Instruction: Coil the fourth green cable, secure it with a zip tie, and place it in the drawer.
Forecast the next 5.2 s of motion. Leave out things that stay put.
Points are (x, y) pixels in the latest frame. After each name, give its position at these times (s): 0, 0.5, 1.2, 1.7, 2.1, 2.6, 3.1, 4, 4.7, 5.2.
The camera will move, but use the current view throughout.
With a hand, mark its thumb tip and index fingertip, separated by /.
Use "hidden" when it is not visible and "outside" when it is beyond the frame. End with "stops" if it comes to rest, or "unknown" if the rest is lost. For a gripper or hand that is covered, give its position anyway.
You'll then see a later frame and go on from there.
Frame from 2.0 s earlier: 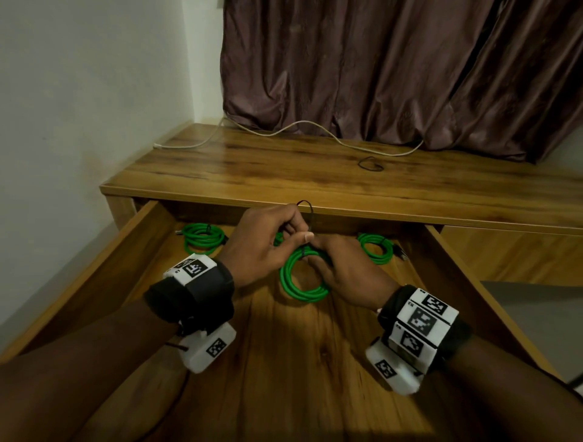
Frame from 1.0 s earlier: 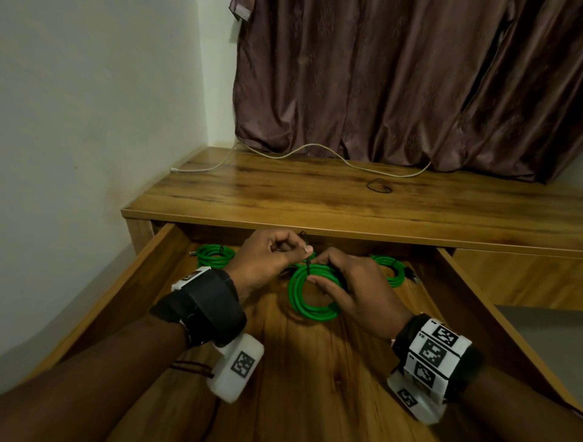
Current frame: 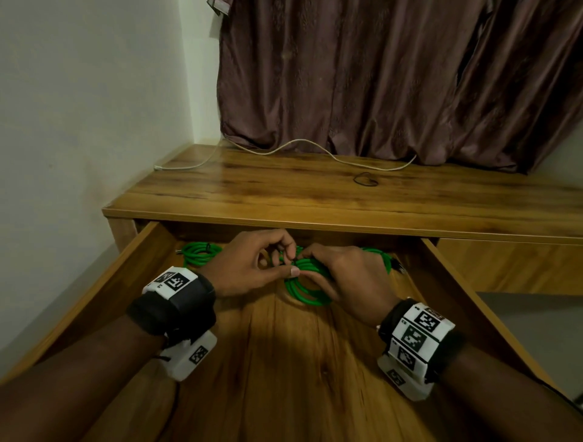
coiled green cable: (309, 282) (312, 277) (294, 294) (305, 300) (315, 296) (311, 294) (313, 292) (310, 295) (307, 302) (311, 300)
black zip tie: (294, 262) (301, 255) (296, 268) (306, 272) (317, 265) (316, 265) (317, 261) (312, 267) (307, 278) (311, 277)
left hand: (297, 271)/(294, 259) (300, 258)/(298, 252) (300, 279)/(295, 264) (310, 284)/(306, 271) (319, 277)/(317, 266) (318, 280)/(320, 263) (319, 277)/(317, 260) (315, 284)/(315, 259) (314, 290)/(311, 276) (315, 286)/(318, 268)
right hand: (300, 273)/(303, 260) (302, 264)/(307, 253) (307, 255)/(301, 271) (311, 252)/(308, 257) (323, 244)/(320, 247) (321, 244)/(323, 254) (322, 240)/(325, 250) (320, 239)/(319, 247) (312, 264)/(310, 271) (312, 261)/(313, 266)

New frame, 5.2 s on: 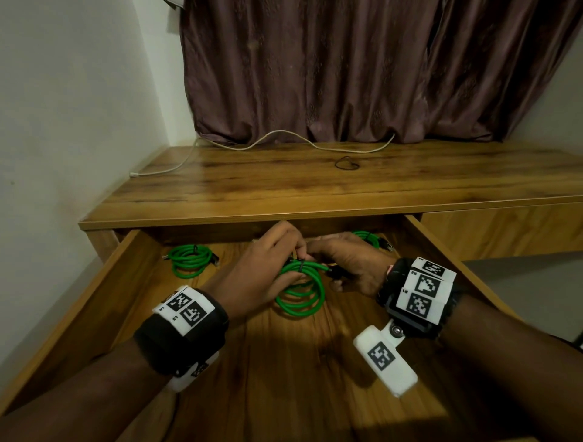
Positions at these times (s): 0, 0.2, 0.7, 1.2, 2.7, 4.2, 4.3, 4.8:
coiled green cable: (301, 288) (294, 286) (276, 268) (286, 285) (296, 292) (305, 291) (307, 291) (308, 283)
black zip tie: (300, 265) (298, 261) (279, 264) (282, 264) (285, 255) (304, 265) (305, 266) (309, 267)
left hand: (304, 274)/(305, 255) (302, 271)/(306, 247) (278, 254)/(277, 239) (287, 269)/(283, 258) (292, 278)/(290, 276) (302, 282)/(299, 274) (304, 281)/(301, 272) (304, 274)/(307, 255)
right hand: (299, 249)/(300, 254) (299, 249)/(301, 257) (285, 263)/(287, 245) (287, 282)/(288, 265) (286, 261)/(289, 261) (298, 252)/(314, 264) (300, 253)/(314, 264) (303, 249)/(314, 267)

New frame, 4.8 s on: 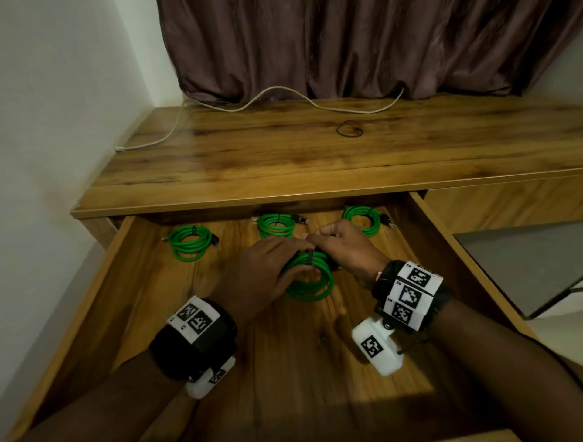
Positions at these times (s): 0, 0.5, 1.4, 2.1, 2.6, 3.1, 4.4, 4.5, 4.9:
coiled green cable: (309, 275) (291, 259) (289, 248) (290, 254) (286, 250) (286, 254) (289, 261) (288, 260) (284, 256)
black zip tie: (310, 255) (285, 240) (286, 226) (286, 233) (290, 234) (291, 237) (290, 243) (288, 241) (285, 236)
left hand: (305, 267)/(308, 245) (287, 247)/(283, 238) (282, 236)/(283, 230) (285, 241)/(283, 230) (285, 244)/(285, 232) (286, 247)/(284, 232) (286, 249)/(287, 239) (285, 248)/(286, 238) (280, 241)/(282, 232)
right hand: (304, 236)/(315, 255) (299, 237)/(298, 222) (297, 229)/(295, 215) (295, 231)/(296, 221) (302, 228)/(299, 231) (302, 234)/(300, 237) (295, 243)/(308, 229) (292, 241)/(301, 229) (296, 244)/(306, 225)

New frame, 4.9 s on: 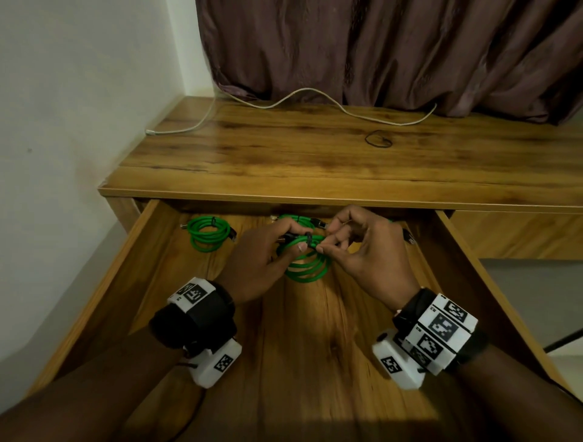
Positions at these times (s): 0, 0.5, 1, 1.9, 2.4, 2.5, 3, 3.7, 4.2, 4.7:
coiled green cable: (306, 259) (308, 259) (308, 262) (310, 270) (305, 264) (303, 260) (308, 258) (315, 257) (310, 261) (319, 252)
black zip tie: (310, 240) (309, 239) (311, 245) (312, 253) (307, 238) (302, 235) (307, 238) (309, 235) (308, 241) (310, 230)
left hand: (303, 244)/(306, 235) (302, 243)/(306, 239) (303, 241)/(308, 244) (305, 251)/(312, 251) (296, 236)/(300, 242) (292, 233)/(297, 239) (298, 239)/(303, 239) (300, 237)/(301, 236) (303, 245)/(300, 241) (300, 237)/(308, 220)
right hand: (319, 249)/(332, 231) (319, 245)/(335, 224) (319, 249)/(328, 223) (315, 258)/(336, 243) (316, 239)/(329, 226) (309, 252)/(321, 234) (317, 240)/(317, 238) (321, 233)/(317, 230) (317, 241)/(317, 240) (320, 231)/(320, 227)

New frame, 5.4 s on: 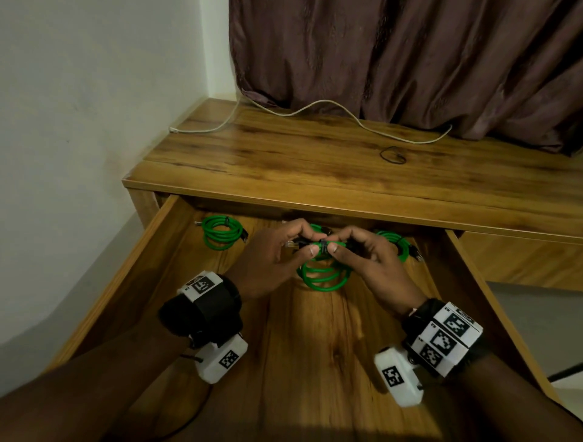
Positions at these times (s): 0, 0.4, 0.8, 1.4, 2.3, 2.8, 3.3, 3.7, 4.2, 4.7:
coiled green cable: (323, 266) (320, 263) (321, 254) (320, 262) (318, 263) (319, 273) (322, 275) (322, 274) (323, 267) (318, 267)
black zip tie: (323, 248) (319, 244) (323, 241) (317, 247) (315, 247) (311, 254) (313, 255) (315, 251) stops
left hand: (312, 248)/(317, 241) (312, 243)/(317, 240) (315, 248)/(314, 238) (311, 248)/(310, 248) (310, 250)/(306, 243) (306, 254)/(305, 254) (309, 255)/(308, 262) (311, 250)/(310, 259) (304, 234)/(303, 231) (308, 248)/(307, 243)
right hand: (333, 246)/(327, 243) (329, 245)/(327, 245) (332, 247)/(331, 243) (324, 250)/(325, 248) (323, 251)/(324, 247) (316, 261)/(317, 250) (316, 262)/(318, 253) (317, 254)/(321, 248) (326, 250)/(329, 246) (317, 256)/(322, 250)

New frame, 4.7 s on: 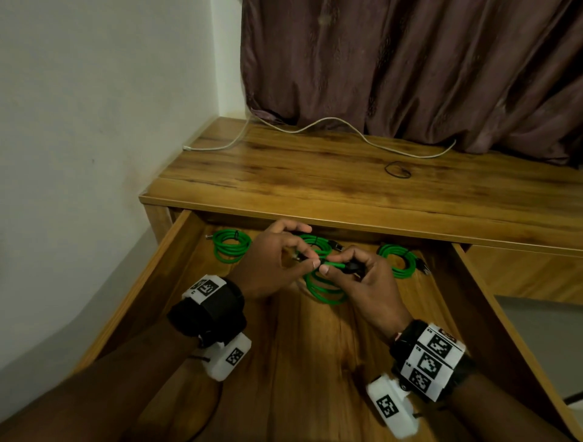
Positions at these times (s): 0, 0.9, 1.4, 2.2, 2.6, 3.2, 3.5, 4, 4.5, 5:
coiled green cable: (326, 281) (326, 278) (323, 281) (309, 284) (305, 287) (274, 299) (277, 301) (285, 298) (313, 252) (291, 252)
black zip tie: (322, 262) (324, 256) (321, 258) (308, 263) (305, 269) (278, 282) (279, 285) (291, 279) (327, 241) (306, 238)
left hand: (316, 262)/(315, 258) (314, 251)/(314, 249) (318, 262)/(314, 254) (302, 254)/(297, 254) (278, 219)/(279, 220) (246, 212)/(246, 214) (258, 226)/(259, 229) (269, 234)/(266, 235) (296, 252)/(297, 246) (276, 252)/(269, 248)
right hand: (325, 270)/(330, 264) (329, 263)/(331, 255) (328, 266)/(330, 253) (321, 277)/(319, 270) (317, 277)/(319, 269) (285, 283)/(288, 288) (303, 271)/(308, 290) (292, 287)/(299, 283) (319, 249)/(318, 246) (299, 263)/(298, 247)

